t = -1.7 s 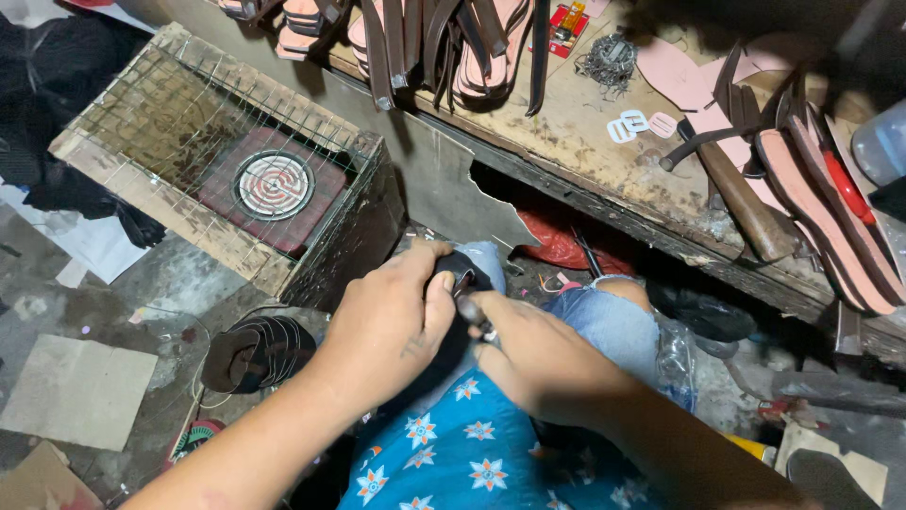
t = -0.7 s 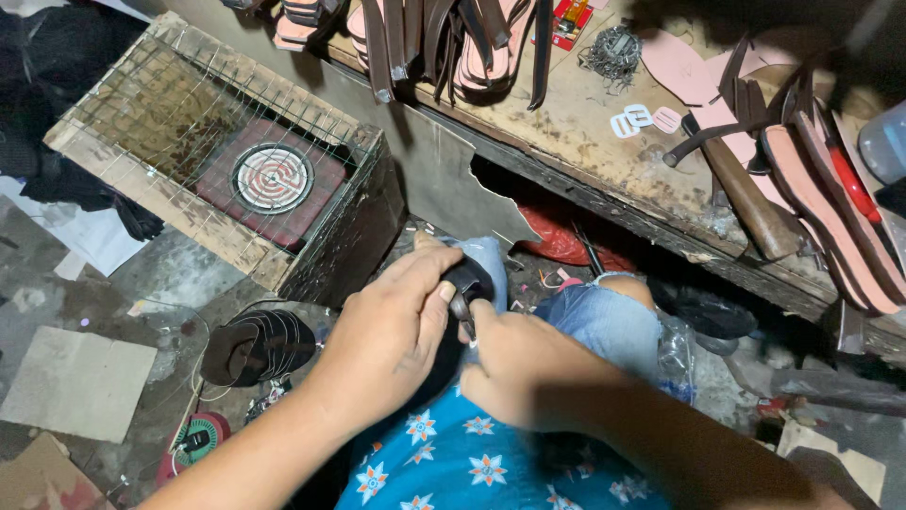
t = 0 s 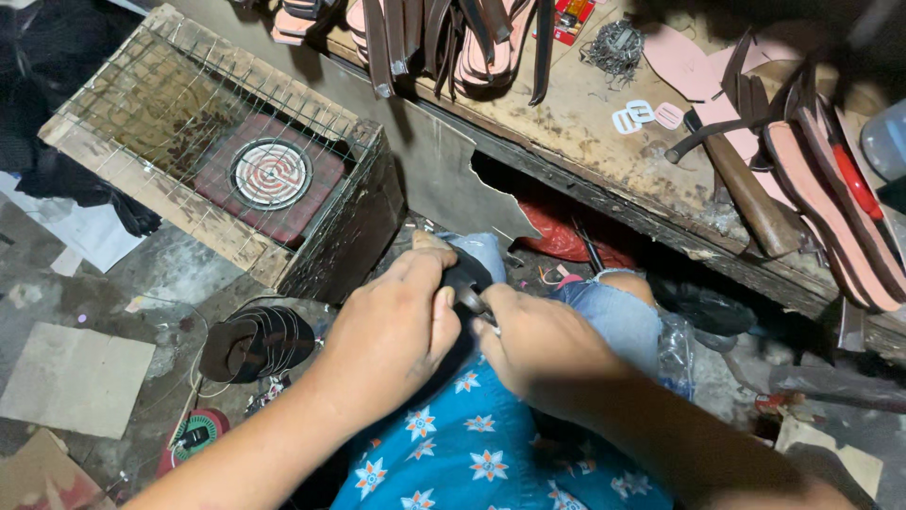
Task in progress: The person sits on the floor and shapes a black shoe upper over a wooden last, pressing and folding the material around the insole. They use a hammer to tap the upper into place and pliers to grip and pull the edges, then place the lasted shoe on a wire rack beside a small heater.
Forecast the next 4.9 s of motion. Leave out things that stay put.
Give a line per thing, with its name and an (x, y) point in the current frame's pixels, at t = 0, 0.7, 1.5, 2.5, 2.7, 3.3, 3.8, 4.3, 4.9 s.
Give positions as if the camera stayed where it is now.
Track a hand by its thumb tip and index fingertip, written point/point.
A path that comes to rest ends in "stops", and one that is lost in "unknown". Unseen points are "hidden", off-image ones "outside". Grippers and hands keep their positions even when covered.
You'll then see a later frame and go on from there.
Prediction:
black shoe on a wooden last: (459, 283) (444, 288) (438, 295) (454, 279) (488, 298) (494, 300) (488, 309) (491, 307) (491, 301)
metal pincer pliers: (483, 315) (464, 328) (458, 329) (466, 322) (478, 330) (492, 352) (497, 342) (490, 339) (489, 362)
left hand: (447, 298)/(446, 261) (425, 300)/(431, 269) (418, 310)/(420, 273) (429, 297)/(435, 264) (461, 297)/(474, 276) (475, 297)/(485, 276) (471, 316)/(483, 291) (475, 322)/(483, 292) (467, 308)/(476, 280)
right hand: (480, 332)/(492, 308) (461, 356)/(461, 325) (460, 355)/(473, 332) (467, 338)/(483, 323) (480, 353)/(494, 338) (484, 361)/(463, 344) (485, 353)/(480, 343) (493, 360)/(505, 351) (474, 362)/(458, 345)

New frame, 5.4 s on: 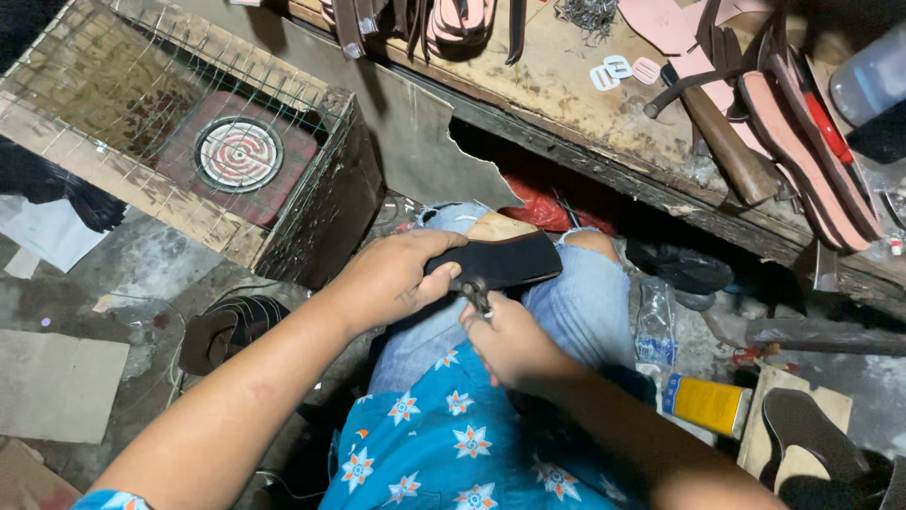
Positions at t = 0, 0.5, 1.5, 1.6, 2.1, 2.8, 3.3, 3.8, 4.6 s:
black shoe on a wooden last: (481, 261) (486, 253) (484, 265) (479, 289) (487, 262) (480, 266) (477, 267) (474, 271) (472, 254)
wooden-handled cobbler's hammer: (713, 123) (713, 123) (713, 123) (713, 123) (714, 110) (560, 272) (557, 258) (532, 271) (675, 150)
left hand: (456, 272)/(463, 240) (457, 273)/(451, 240) (440, 296)/(438, 260) (447, 298)/(450, 265) (463, 242)/(458, 204) (460, 250)/(458, 232) (454, 252)/(458, 234) (453, 255)/(454, 239) (468, 260)/(459, 182)
right hand: (468, 318)/(465, 320) (466, 318)/(469, 319) (578, 385)/(575, 348) (631, 306)/(642, 269) (711, 158)/(743, 146) (547, 294)/(553, 277) (542, 284)/(555, 265) (520, 290)/(523, 269) (662, 200)/(697, 170)

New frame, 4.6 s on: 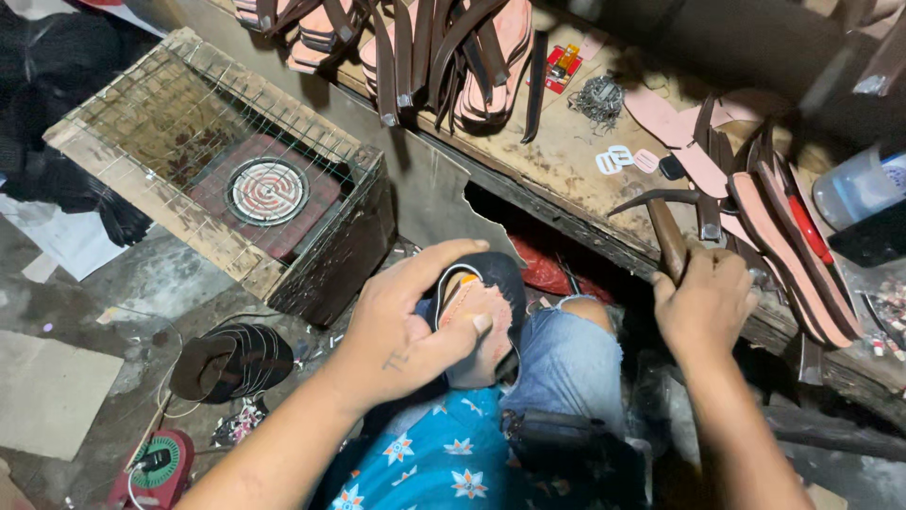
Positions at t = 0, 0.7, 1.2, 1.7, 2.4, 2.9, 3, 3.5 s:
black shoe on a wooden last: (477, 315) (475, 299) (514, 332) (518, 309) (483, 289) (145, 320) (155, 332) (226, 265)
metal pincer pliers: hidden hidden (608, 329) (597, 343) (588, 309) (611, 333) stops
left hand: (473, 320)/(472, 252) (470, 264)/(479, 235) (493, 306)/(507, 279) (456, 338)/(444, 327) (462, 369)/(428, 288) (195, 352)/(126, 355) (186, 351)/(135, 357) (228, 258)/(201, 256)
right hand: (653, 280)/(686, 257) (615, 449)/(630, 417) (567, 342)/(580, 313) (598, 327)/(592, 315) (585, 294)/(577, 283) (602, 315)/(597, 307) stops

